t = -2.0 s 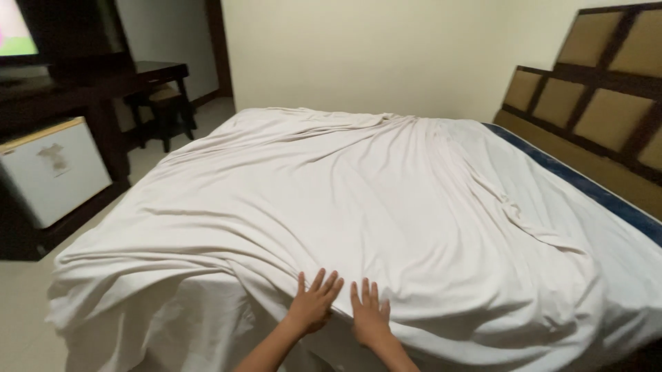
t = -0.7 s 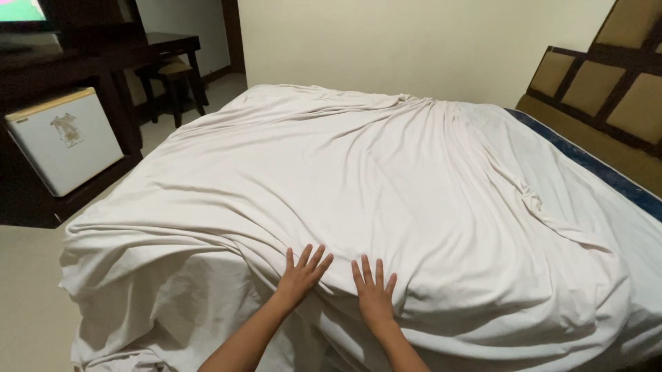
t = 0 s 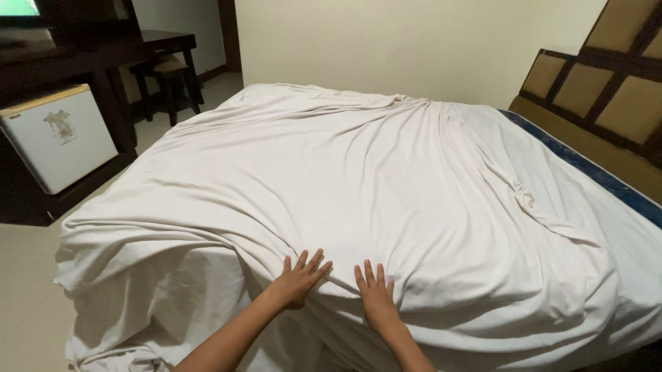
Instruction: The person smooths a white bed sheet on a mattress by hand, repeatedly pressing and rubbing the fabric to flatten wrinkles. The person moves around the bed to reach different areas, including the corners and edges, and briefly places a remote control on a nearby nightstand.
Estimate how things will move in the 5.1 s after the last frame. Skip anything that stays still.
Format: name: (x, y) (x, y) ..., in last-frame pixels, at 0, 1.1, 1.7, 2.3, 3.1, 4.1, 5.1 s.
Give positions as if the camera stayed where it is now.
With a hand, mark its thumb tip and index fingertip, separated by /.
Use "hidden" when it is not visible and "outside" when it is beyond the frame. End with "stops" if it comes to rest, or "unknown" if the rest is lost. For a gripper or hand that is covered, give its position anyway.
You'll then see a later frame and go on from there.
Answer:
left hand: (299, 287)/(330, 263) (339, 274)/(353, 255) (345, 274)/(359, 253) (311, 289)/(333, 246) (306, 287)/(322, 245) (265, 264)/(298, 242) (266, 267)/(279, 236)
right hand: (374, 298)/(357, 266) (384, 306)/(370, 272) (383, 292)/(370, 262) (356, 302)/(359, 257) (356, 300)/(365, 252) (313, 297)/(326, 252) (287, 269)/(281, 240)

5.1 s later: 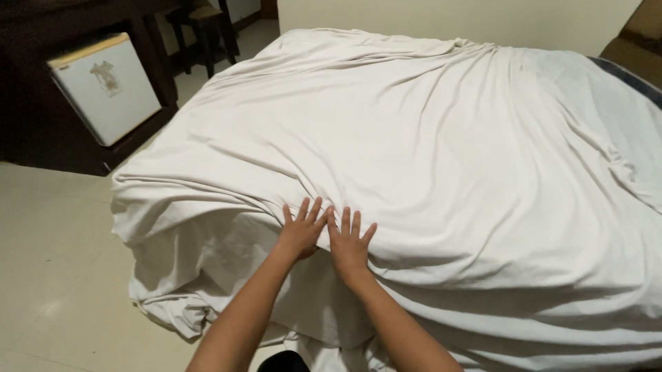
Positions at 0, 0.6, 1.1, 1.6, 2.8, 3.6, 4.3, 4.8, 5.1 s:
white top bed sheet: (398, 139) (387, 142) (389, 145) (389, 148) (402, 148) (406, 147) (407, 149) (409, 150) (418, 151)
left hand: (316, 234)/(329, 203) (322, 236)/(333, 198) (322, 228)/(332, 205) (320, 226)/(329, 211) (332, 231)/(331, 211) (388, 233)/(379, 206) (404, 230)/(389, 205) (421, 230)/(410, 205) (422, 231)/(410, 206)
right hand: (338, 238)/(333, 208) (352, 247)/(338, 207) (358, 253)/(338, 224) (368, 248)/(350, 223) (352, 250)/(348, 223) (399, 233)/(415, 207) (419, 237)/(431, 215) (436, 221)/(448, 201) (416, 218)/(428, 198)

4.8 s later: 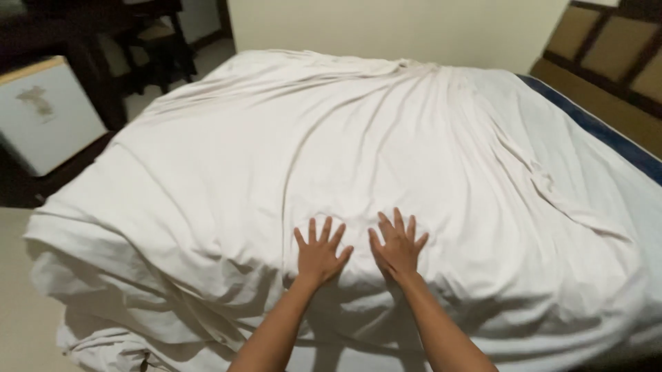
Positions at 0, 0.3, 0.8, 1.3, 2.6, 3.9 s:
white top bed sheet: (336, 170) (346, 171) (355, 162) (347, 163) (337, 170) (344, 163)
left hand: (352, 249)/(342, 224) (353, 250)/(343, 225) (352, 251)/(340, 226) (344, 243)/(338, 212) (351, 235)/(347, 208) (359, 216)/(354, 200)
right hand: (364, 239)/(377, 219) (347, 238)/(360, 216) (348, 240)/(359, 217) (348, 247)/(357, 217) (353, 238)/(360, 211) (361, 219)/(364, 204)

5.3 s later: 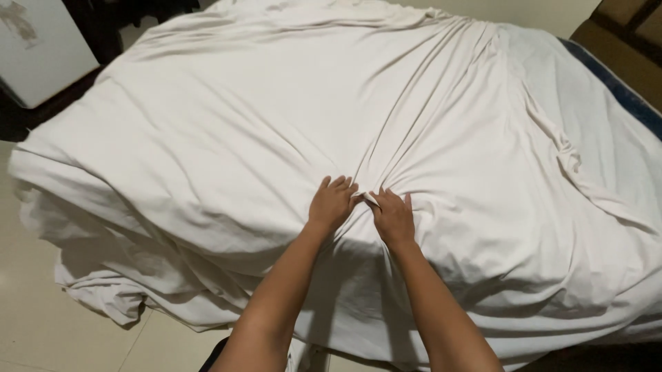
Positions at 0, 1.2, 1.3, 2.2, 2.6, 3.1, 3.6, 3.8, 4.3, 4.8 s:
left hand: (362, 197)/(356, 185) (366, 196)/(363, 174) (367, 196)/(363, 174) (369, 204)/(369, 173) (367, 198)/(366, 183) (362, 210)/(362, 191) (361, 210)/(361, 178) (360, 204)/(359, 184) (357, 208)/(355, 190) (364, 206)/(364, 173)
right hand: (369, 201)/(369, 191) (375, 198)/(373, 184) (377, 199)/(373, 186) (366, 211)/(383, 174) (380, 204)/(380, 190) (376, 216)/(380, 198) (362, 213)/(378, 183) (374, 208)/(375, 191) (381, 214)/(379, 200) (366, 208)/(380, 177)

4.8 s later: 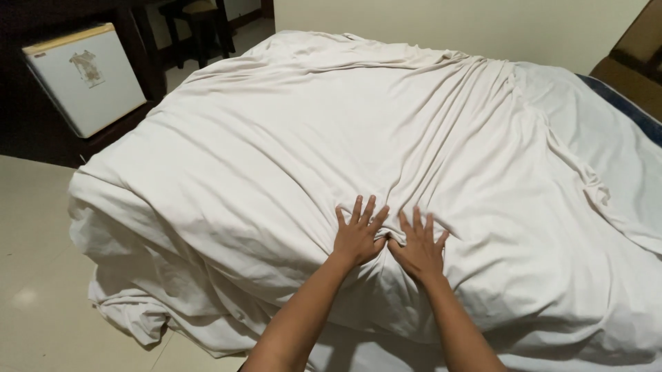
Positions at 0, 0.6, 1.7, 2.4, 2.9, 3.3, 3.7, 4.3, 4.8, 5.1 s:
white top bed sheet: (375, 170) (371, 174) (370, 169) (369, 172) (364, 174) (365, 174) (369, 167) (368, 182) (361, 177) (367, 178)
left hand: (386, 238)/(385, 205) (376, 238)/(375, 215) (379, 236)/(378, 216) (391, 244)/(386, 205) (384, 240)/(386, 221) (388, 244)/(394, 216) (389, 239)/(393, 203) (388, 242)/(389, 223) (386, 247)/(394, 216) (385, 246)/(389, 216)
right hand: (387, 240)/(401, 209) (399, 242)/(397, 223) (396, 241)/(395, 223) (392, 245)/(403, 210) (403, 241)/(402, 229) (399, 247)/(402, 218) (393, 242)/(396, 212) (403, 248)/(401, 227) (389, 250)/(398, 216) (387, 247)/(397, 216)

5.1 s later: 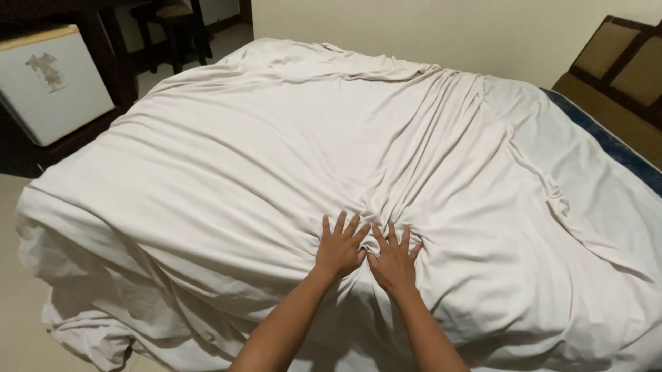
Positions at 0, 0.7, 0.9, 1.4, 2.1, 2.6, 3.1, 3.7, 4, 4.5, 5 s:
white top bed sheet: (346, 186) (350, 183) (347, 187) (349, 185) (351, 185) (349, 186) (349, 186) (359, 179) (366, 182) (355, 189) (354, 184)
left hand: (364, 252)/(368, 223) (361, 246)/(363, 232) (362, 248)/(365, 230) (363, 252)/(366, 227) (362, 247)/(360, 234) (369, 245)/(376, 220) (364, 249)/(367, 232) (416, 278)/(416, 230) (416, 279)/(413, 238) (437, 297)/(438, 253) (376, 280)/(378, 237)
right hand: (367, 253)/(376, 222) (379, 248)/(375, 240) (372, 253)/(375, 234) (371, 253)/(376, 228) (378, 249)/(376, 239) (368, 256)/(382, 222) (376, 252)/(377, 234) (409, 266)/(422, 234) (411, 268)/(424, 241) (435, 278)/(448, 250) (371, 286)/(382, 238)

